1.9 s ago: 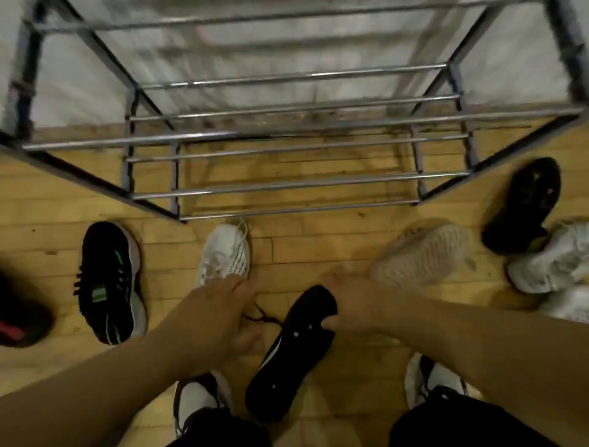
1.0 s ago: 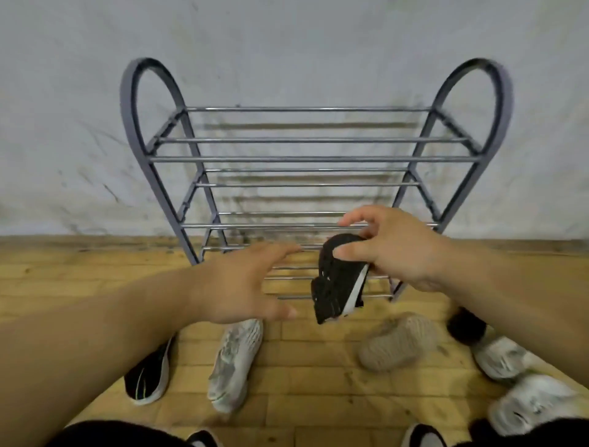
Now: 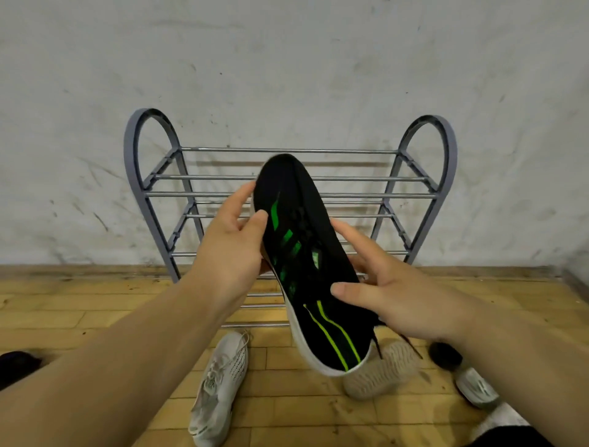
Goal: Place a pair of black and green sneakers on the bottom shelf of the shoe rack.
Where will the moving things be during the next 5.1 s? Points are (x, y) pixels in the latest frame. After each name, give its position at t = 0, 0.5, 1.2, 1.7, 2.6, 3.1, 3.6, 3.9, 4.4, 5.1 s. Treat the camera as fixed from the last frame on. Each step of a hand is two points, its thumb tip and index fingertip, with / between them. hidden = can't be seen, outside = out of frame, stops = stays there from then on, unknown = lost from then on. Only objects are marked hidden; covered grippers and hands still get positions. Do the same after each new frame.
black and green sneaker: (308, 263) (308, 278) (237, 359) (186, 382) (279, 293) (346, 282) (349, 255) (352, 243) (348, 260) (352, 357)
black and green sneaker: (125, 395) (125, 395) (125, 395) (134, 378) (198, 320) (278, 250) (301, 252) (304, 264) (279, 278) (284, 322)
left hand: (262, 212)/(264, 178) (292, 281)/(288, 251) (148, 363)/(145, 332) (131, 423)/(125, 372) (178, 300)/(192, 275) (268, 223)/(278, 192) (291, 239)/(299, 210) (300, 236)/(316, 204) (306, 277)/(311, 232) (285, 338)/(301, 303)
right hand: (326, 284)/(323, 210) (318, 260)/(324, 226) (235, 360)/(238, 329) (193, 383)/(202, 360) (295, 293)/(291, 261) (354, 291)/(349, 247) (356, 264)/(351, 230) (358, 255)/(355, 216) (362, 272)/(355, 231) (363, 363)/(346, 332)

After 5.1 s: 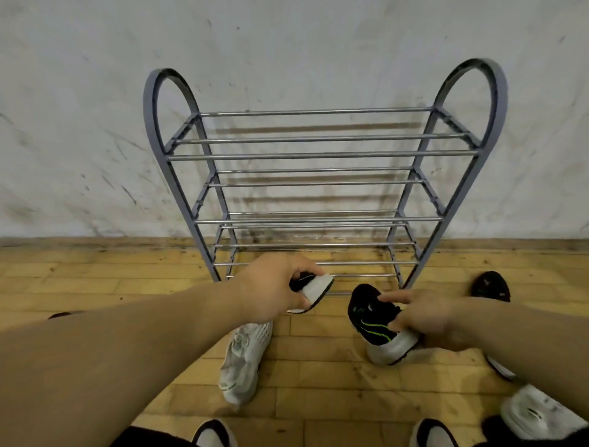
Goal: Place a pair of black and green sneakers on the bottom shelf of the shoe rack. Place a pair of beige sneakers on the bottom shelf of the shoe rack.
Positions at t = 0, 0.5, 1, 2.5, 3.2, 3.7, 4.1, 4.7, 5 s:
black and green sneaker: (379, 323) (341, 291) (335, 272) (335, 272) (335, 272) (335, 272) (335, 272) (335, 272) hidden
black and green sneaker: (308, 289) (277, 303) (282, 315) (373, 273) (373, 273) (373, 273) (373, 273) (373, 273) hidden
beige sneaker with yellow stripe: (404, 339) (404, 339) (404, 339) (404, 339) (399, 337) (293, 329) (294, 363) (206, 296) outside
left hand: (310, 300)/(326, 267) (296, 316)/(310, 297) (286, 347)/(303, 328) (286, 349)/(285, 305) (275, 366)/(271, 322) (280, 368)/(275, 300) (271, 382)/(274, 322) (183, 338)/(185, 270) outside
right hand: (390, 329)/(372, 299) (349, 315)/(353, 292) (309, 305)/(316, 298) (359, 322)/(363, 296) (374, 363)/(353, 340) (310, 341)/(294, 298) (330, 395)/(310, 350) (247, 313)/(210, 265) outside

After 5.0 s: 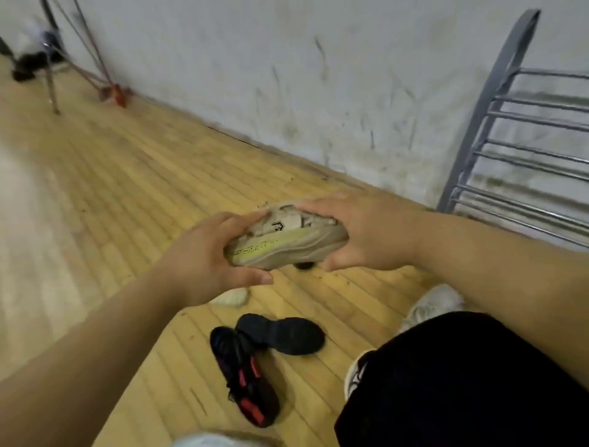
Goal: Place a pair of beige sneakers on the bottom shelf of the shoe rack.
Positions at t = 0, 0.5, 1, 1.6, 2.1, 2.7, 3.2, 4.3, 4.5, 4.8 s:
beige sneaker with yellow stripe: (286, 237) (203, 309) (262, 284) (257, 253) (273, 249) (273, 261) (278, 234) (299, 268) (337, 254) outside
cream and purple sneaker: (230, 297) (230, 297) (230, 297) (230, 297) (230, 297) (206, 263) (211, 246) (322, 293) (322, 293) hidden
left hand: (274, 281)/(268, 209) (215, 352)/(204, 283) (234, 338)/(223, 304) (248, 311)/(233, 292) (251, 302)/(246, 288) (240, 293)/(240, 284) (204, 230)/(213, 228) (284, 290)/(253, 248) (310, 269)/(277, 223) (584, 251)/(577, 153)
right hand: (320, 265)/(294, 198) (259, 322)/(229, 264) (314, 297)/(288, 253) (297, 270)/(283, 235) (298, 269)/(297, 238) (297, 281)/(298, 249) (308, 253)/(309, 219) (337, 285)/(320, 235) (369, 277)/(354, 212) outside

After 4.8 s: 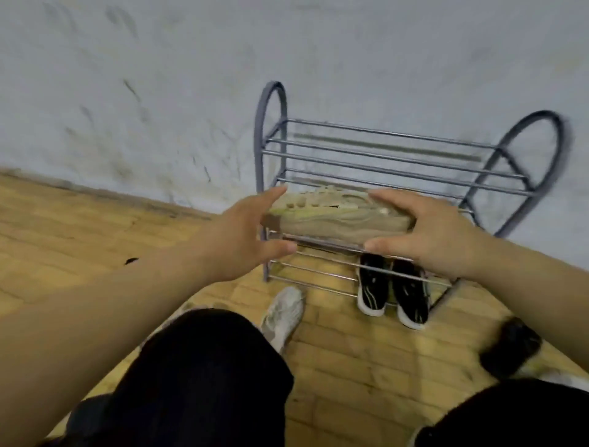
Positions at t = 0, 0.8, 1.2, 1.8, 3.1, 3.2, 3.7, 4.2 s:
beige sneaker with yellow stripe: (338, 217) (582, 343) outside outside (419, 234) (412, 240) (472, 289) (522, 331)
cream and purple sneaker: hidden outside outside outside (510, 303) (498, 312) (450, 396) (450, 396)
left hand: (296, 245)/(285, 181) (566, 374)/(548, 303) outside outside (422, 264)/(386, 204) (415, 269)/(379, 211) (476, 319)/(444, 257) (530, 357)/(492, 294)
right hand: (364, 248)/(363, 189) outside outside outside (557, 301)/(509, 287) (535, 307)/(498, 296) (558, 421)/(574, 423) outside

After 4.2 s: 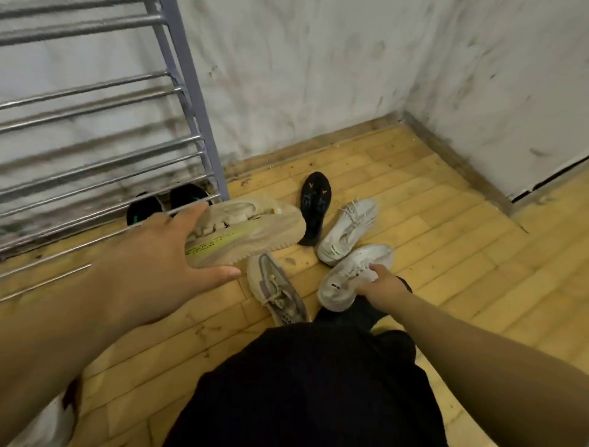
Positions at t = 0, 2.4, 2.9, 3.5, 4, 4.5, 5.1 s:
beige sneaker with yellow stripe: (244, 230) hidden (489, 418) (496, 383) (98, 199) outside outside
beige sneaker with yellow stripe: hidden outside outside outside (426, 302) outside outside
right hand: (354, 284)/(369, 266) outside/(455, 431) (405, 446)/(403, 426) (468, 436)/(470, 405) (377, 245)/(369, 205) outside (28, 227)/outside

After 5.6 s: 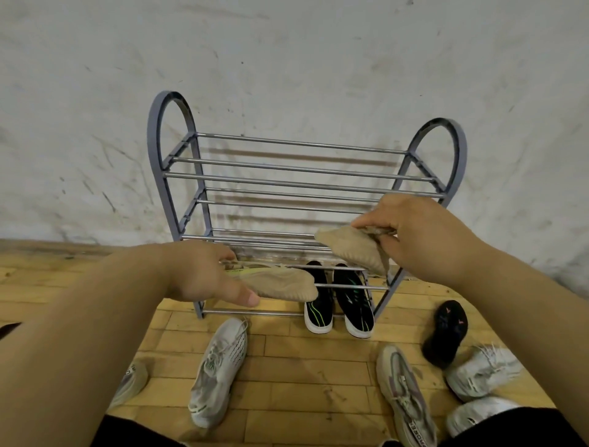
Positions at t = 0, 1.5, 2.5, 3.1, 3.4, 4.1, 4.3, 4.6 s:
beige sneaker with yellow stripe: (269, 282) (270, 291) (295, 329) (317, 304) (318, 300) (335, 293) (333, 293) (322, 286)
beige sneaker with yellow stripe: (354, 247) (341, 253) (354, 298) (362, 269) (362, 261) (357, 252) stops
left hand: (263, 301)/(237, 252) (257, 310)/(240, 263) (281, 358)/(283, 282) (306, 325)/(303, 269) (309, 321)/(303, 269) (315, 325)/(316, 259) (307, 314)/(304, 254) (321, 299)/(296, 272)
right hand: (382, 235)/(351, 226) (345, 253)/(345, 240) (361, 309)/(358, 298) (366, 282)/(365, 286) (361, 282)/(363, 281) (356, 285)/(340, 269) (354, 283)/(341, 273) (347, 278)/(342, 267)

